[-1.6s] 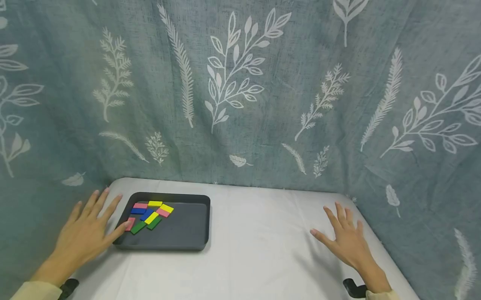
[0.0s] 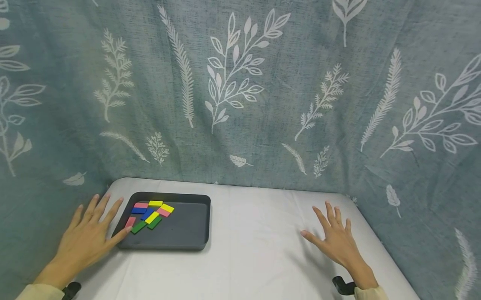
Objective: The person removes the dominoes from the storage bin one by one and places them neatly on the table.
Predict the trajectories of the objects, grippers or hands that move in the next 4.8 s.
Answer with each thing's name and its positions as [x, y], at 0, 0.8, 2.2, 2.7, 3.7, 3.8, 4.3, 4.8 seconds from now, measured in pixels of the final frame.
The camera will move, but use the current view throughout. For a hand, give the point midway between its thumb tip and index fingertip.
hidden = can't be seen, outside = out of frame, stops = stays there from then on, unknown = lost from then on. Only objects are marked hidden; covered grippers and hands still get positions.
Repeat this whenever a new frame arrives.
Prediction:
left hand: [136, 211] [135, 212] [137, 212] [137, 216] [134, 220] stops
right hand: [312, 216] [306, 219] [280, 219] [271, 218] [239, 207] [235, 206] [211, 203] [191, 207]

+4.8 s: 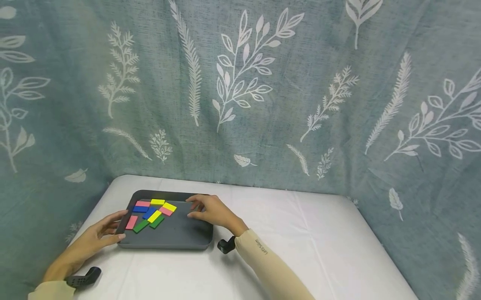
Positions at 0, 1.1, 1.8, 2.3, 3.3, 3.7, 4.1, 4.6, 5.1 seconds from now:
yellow domino: [170, 208] [169, 206] [168, 211] [167, 212] [176, 206] [184, 204] [197, 202] [210, 201] [224, 201]
right hand: [195, 206] [180, 206] [180, 211] [176, 210] [185, 204] [192, 203] [204, 202] [217, 201] [230, 201]

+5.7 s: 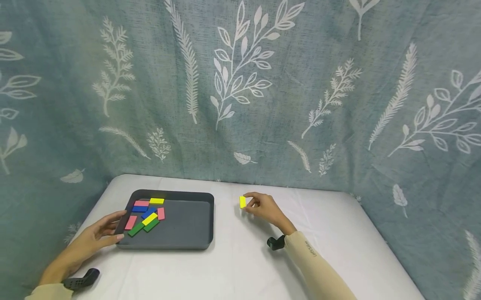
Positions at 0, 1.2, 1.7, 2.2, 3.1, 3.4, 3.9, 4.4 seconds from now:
yellow domino: [243, 202] [253, 203] stops
right hand: [248, 200] [258, 202] [258, 201] [254, 198] [219, 193] [209, 194] [193, 199] [180, 202]

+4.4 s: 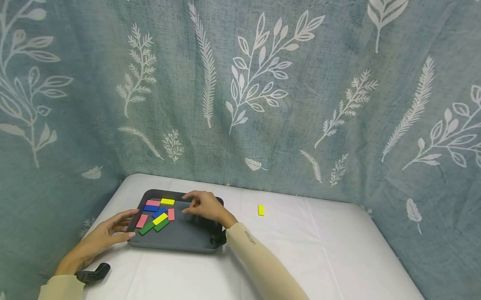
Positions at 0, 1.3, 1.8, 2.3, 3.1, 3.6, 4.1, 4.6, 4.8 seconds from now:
pink domino: [171, 214] [171, 214] [172, 211] [181, 206] [206, 203] [222, 201] [238, 204] [251, 206] [256, 206]
right hand: [191, 203] [181, 212] [181, 208] [189, 204] [214, 202] [230, 201] [245, 203] [257, 205] [262, 205]

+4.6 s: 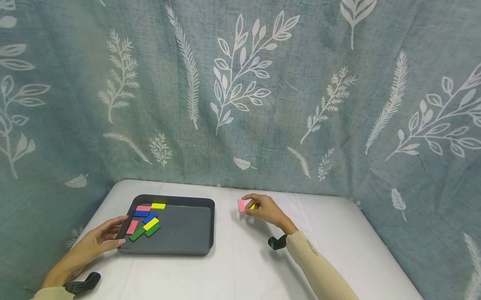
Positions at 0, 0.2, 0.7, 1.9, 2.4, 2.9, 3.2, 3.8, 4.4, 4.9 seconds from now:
pink domino: [241, 205] [246, 205] [258, 206] [263, 209] stops
right hand: [248, 203] [252, 203] [263, 204] [269, 207] [269, 204] [253, 199] [240, 198] [211, 198] [191, 204] [182, 204]

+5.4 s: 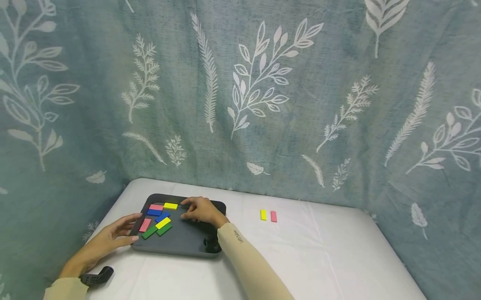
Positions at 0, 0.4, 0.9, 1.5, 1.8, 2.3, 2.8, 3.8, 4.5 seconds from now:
yellow domino: [171, 206] [170, 205] [173, 210] [174, 211] [180, 212] [189, 207] [205, 205] [238, 207] [261, 211]
right hand: [189, 208] [184, 209] [182, 209] [183, 210] [187, 210] [197, 205] [212, 204] [244, 206] [267, 209]

